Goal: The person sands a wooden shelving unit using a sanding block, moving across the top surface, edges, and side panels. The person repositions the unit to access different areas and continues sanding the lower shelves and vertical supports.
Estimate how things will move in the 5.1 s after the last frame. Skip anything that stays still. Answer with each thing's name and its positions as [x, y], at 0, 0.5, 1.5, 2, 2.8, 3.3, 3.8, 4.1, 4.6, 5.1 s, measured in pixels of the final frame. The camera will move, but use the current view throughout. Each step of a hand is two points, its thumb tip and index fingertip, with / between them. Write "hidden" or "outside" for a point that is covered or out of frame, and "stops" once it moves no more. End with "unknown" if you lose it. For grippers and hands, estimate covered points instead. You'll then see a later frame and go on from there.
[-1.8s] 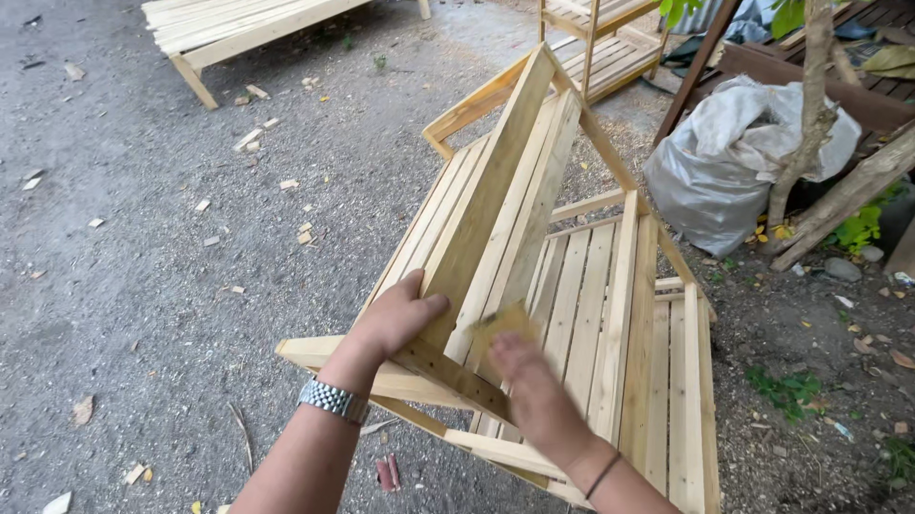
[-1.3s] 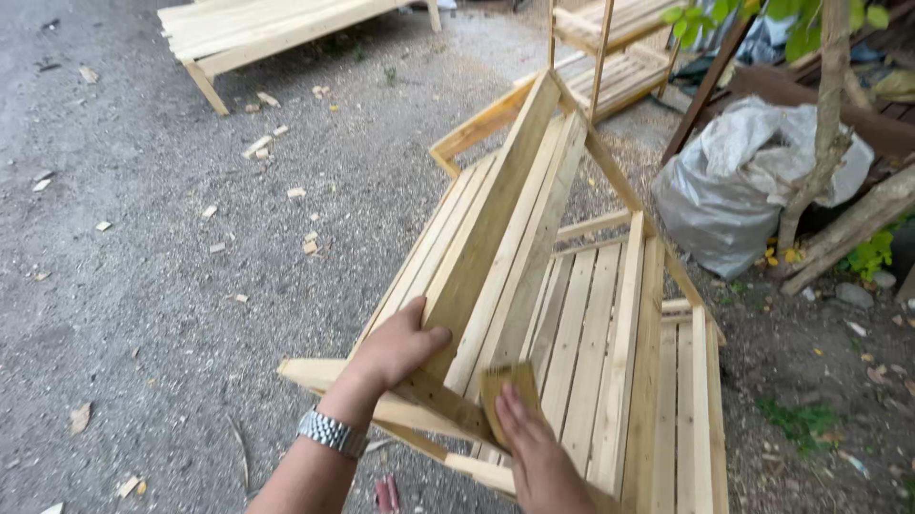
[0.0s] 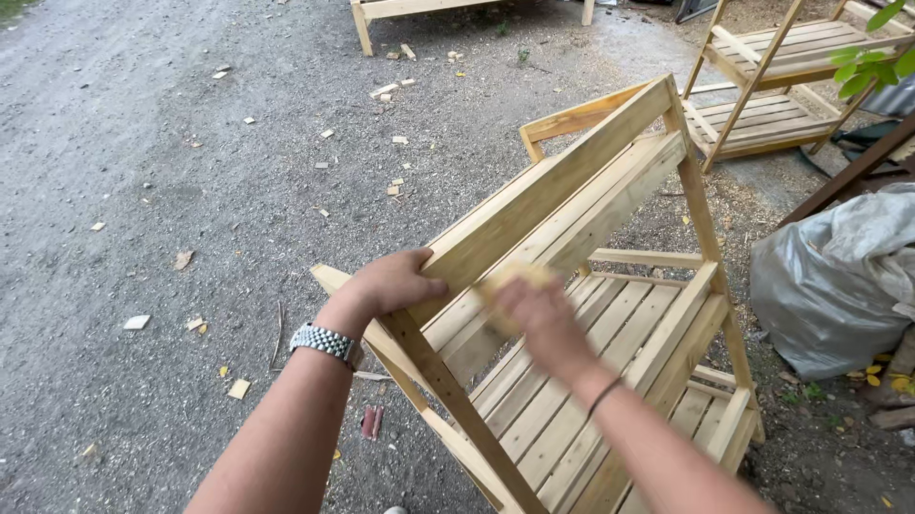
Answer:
three-tier wooden shelving unit: [558, 293] [568, 296] [562, 298] [558, 307] [555, 338] [547, 335] [564, 338] [583, 333] [635, 369] [666, 388]
sandpaper sheet, black with yellow backing: [515, 293] [555, 284] [500, 377] [527, 388] [542, 481] [560, 492] [534, 453] [544, 448] outside outside
left hand: [445, 289]/[435, 265] [448, 290]/[436, 271] [449, 289]/[437, 263] [448, 286]/[438, 269] [457, 287]/[448, 275] [475, 283]/[460, 272] [478, 284]/[465, 276] [497, 293]/[477, 280] [626, 392]/[600, 346] [726, 475]/[665, 405]
right hand: [529, 307]/[506, 301] [560, 319]/[551, 270] [506, 365]/[499, 349] [534, 426]/[524, 377] [514, 499]/[499, 456] [532, 499]/[535, 444] [510, 503]/[539, 436] [508, 492]/[551, 446] outside outside

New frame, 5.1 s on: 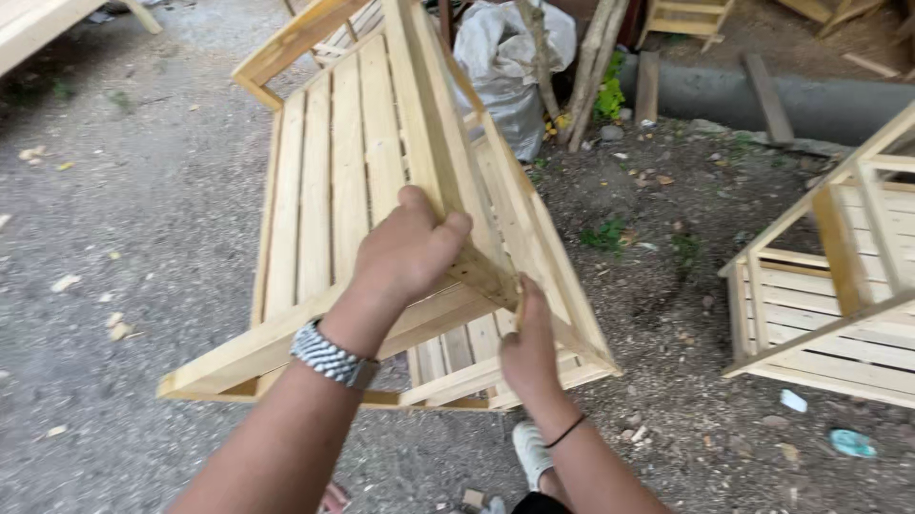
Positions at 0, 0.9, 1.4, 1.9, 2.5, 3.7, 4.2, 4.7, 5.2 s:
three-tier wooden shelving unit: [400, 207] [399, 218] [398, 234] [431, 220] [485, 212] [412, 222] stops
sandpaper sheet, black with yellow backing: [519, 303] [571, 318] [572, 323] [573, 329] [583, 245] [409, 314] [295, 303] [278, 193] [370, 265]
left hand: [460, 215]/[416, 220] [521, 217]/[462, 205] [461, 300]/[455, 268] [412, 329]/[419, 295] [474, 319]/[485, 292] [235, 325]/[268, 323] [245, 316]/[287, 271] [271, 217]/[278, 183] [366, 302]/[393, 286]
right hand: [522, 342]/[524, 285] [560, 334]/[561, 288] [553, 338]/[552, 305] [565, 325]/[573, 291] [566, 301]/[559, 252] [411, 362]/[402, 301] [294, 367]/[297, 304] [353, 277]/[376, 248] [376, 292]/[401, 271]

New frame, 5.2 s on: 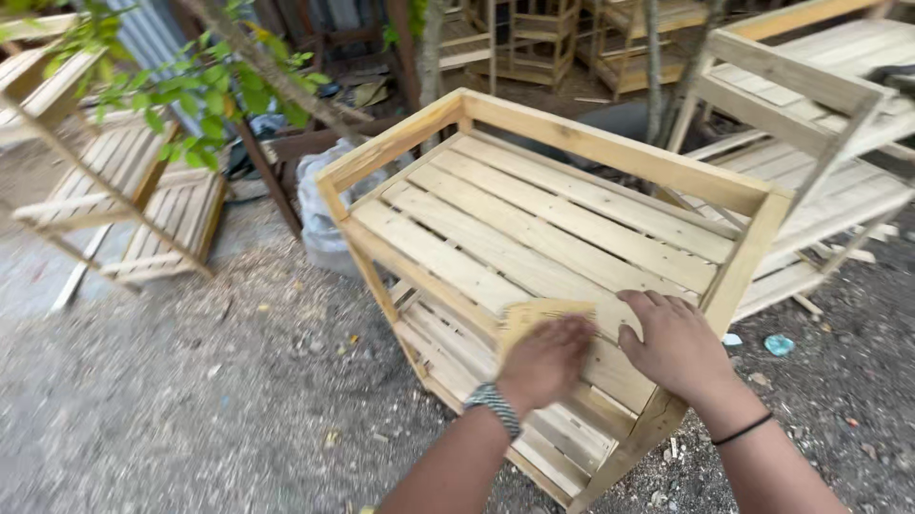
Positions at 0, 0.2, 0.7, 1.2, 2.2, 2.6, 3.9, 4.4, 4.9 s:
sandpaper sheet, black with yellow backing: [540, 328] [488, 308] [488, 301] [467, 285] [544, 319] [553, 310] [487, 271] [509, 264] [444, 336]
left hand: [575, 364]/[582, 332] [534, 313]/[533, 280] [528, 307]/[526, 279] [498, 288]/[499, 259] [541, 312]/[553, 283] [548, 300]/[559, 274] [464, 252]/[481, 229] [492, 240]/[504, 223] [512, 245]/[521, 218]
right hand: [622, 329]/[623, 294] [630, 328]/[635, 297] [675, 336]/[696, 300] [681, 342]/[703, 308] [584, 307]/[606, 284] [600, 311]/[632, 291] [642, 324]/[682, 317] [645, 330]/[686, 322] [649, 332]/[688, 327]

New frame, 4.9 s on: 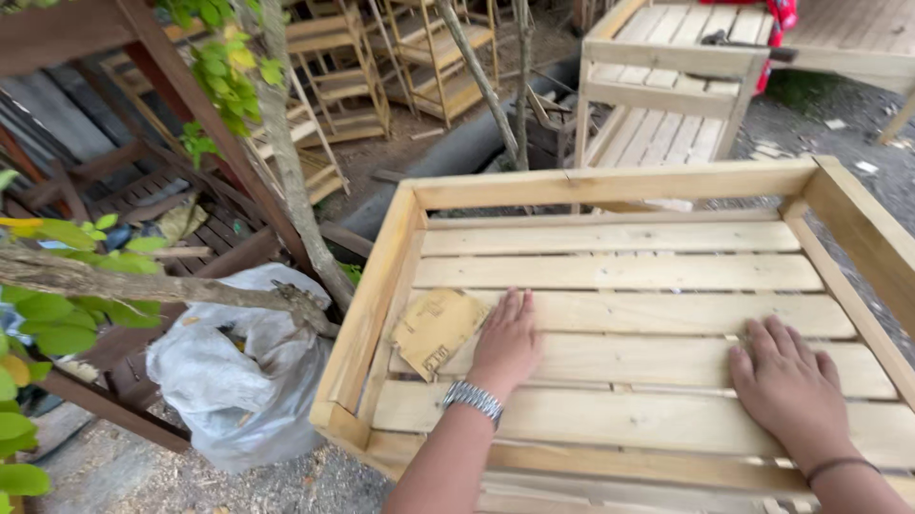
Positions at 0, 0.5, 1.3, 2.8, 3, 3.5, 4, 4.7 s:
sandpaper sheet, black with yellow backing: [437, 330] [437, 330] [437, 330] [437, 330] [437, 330] [437, 330] [437, 330] [372, 448]
left hand: [533, 327]/[519, 289] [463, 327]/[434, 297] [440, 397]/[446, 377] [351, 513]/[343, 482] outside/[354, 483] [387, 507]/[379, 478] outside/[394, 497] outside/[377, 491]
right hand: [738, 348]/[757, 319] [738, 352]/[759, 322] [717, 323]/[737, 301] [399, 494]/[413, 457] [416, 488]/[432, 459] [441, 489]/[453, 475] [451, 496]/[455, 476] [434, 456]/[437, 448]

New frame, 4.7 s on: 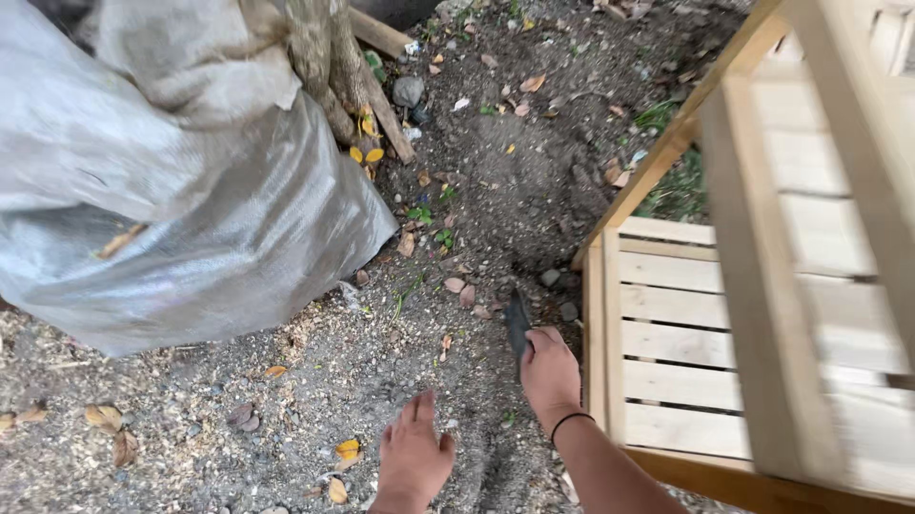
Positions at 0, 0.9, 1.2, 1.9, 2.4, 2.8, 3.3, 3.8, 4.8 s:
three-tier wooden shelving unit: [765, 300] [765, 300] [765, 300] [765, 300] [765, 300] [765, 300] [765, 300] [765, 300] outside
sandpaper sheet, black with yellow backing: [518, 326] hidden hidden hidden hidden outside hidden hidden hidden

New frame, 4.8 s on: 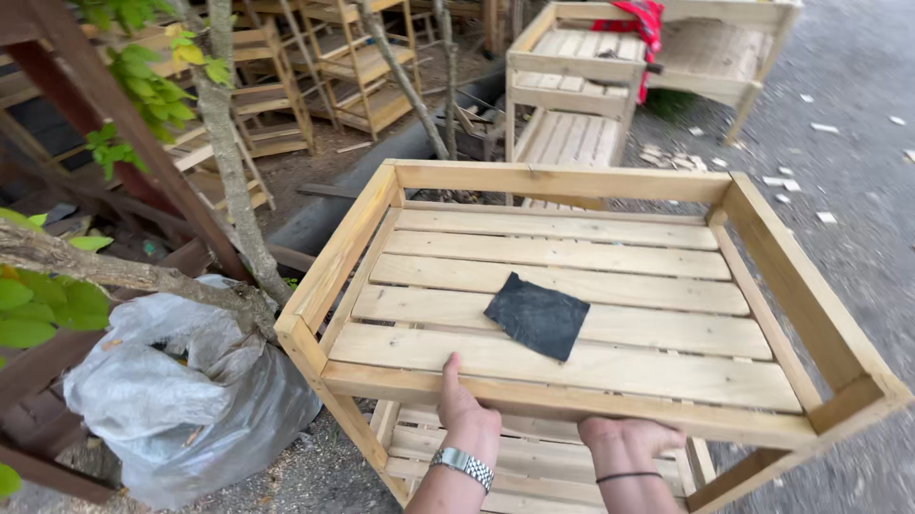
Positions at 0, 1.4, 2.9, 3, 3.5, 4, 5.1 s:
three-tier wooden shelving unit: [558, 321] outside hidden hidden hidden hidden hidden
left hand: [453, 355]/[459, 377] outside unknown
right hand: [691, 418]/[657, 366] outside unknown

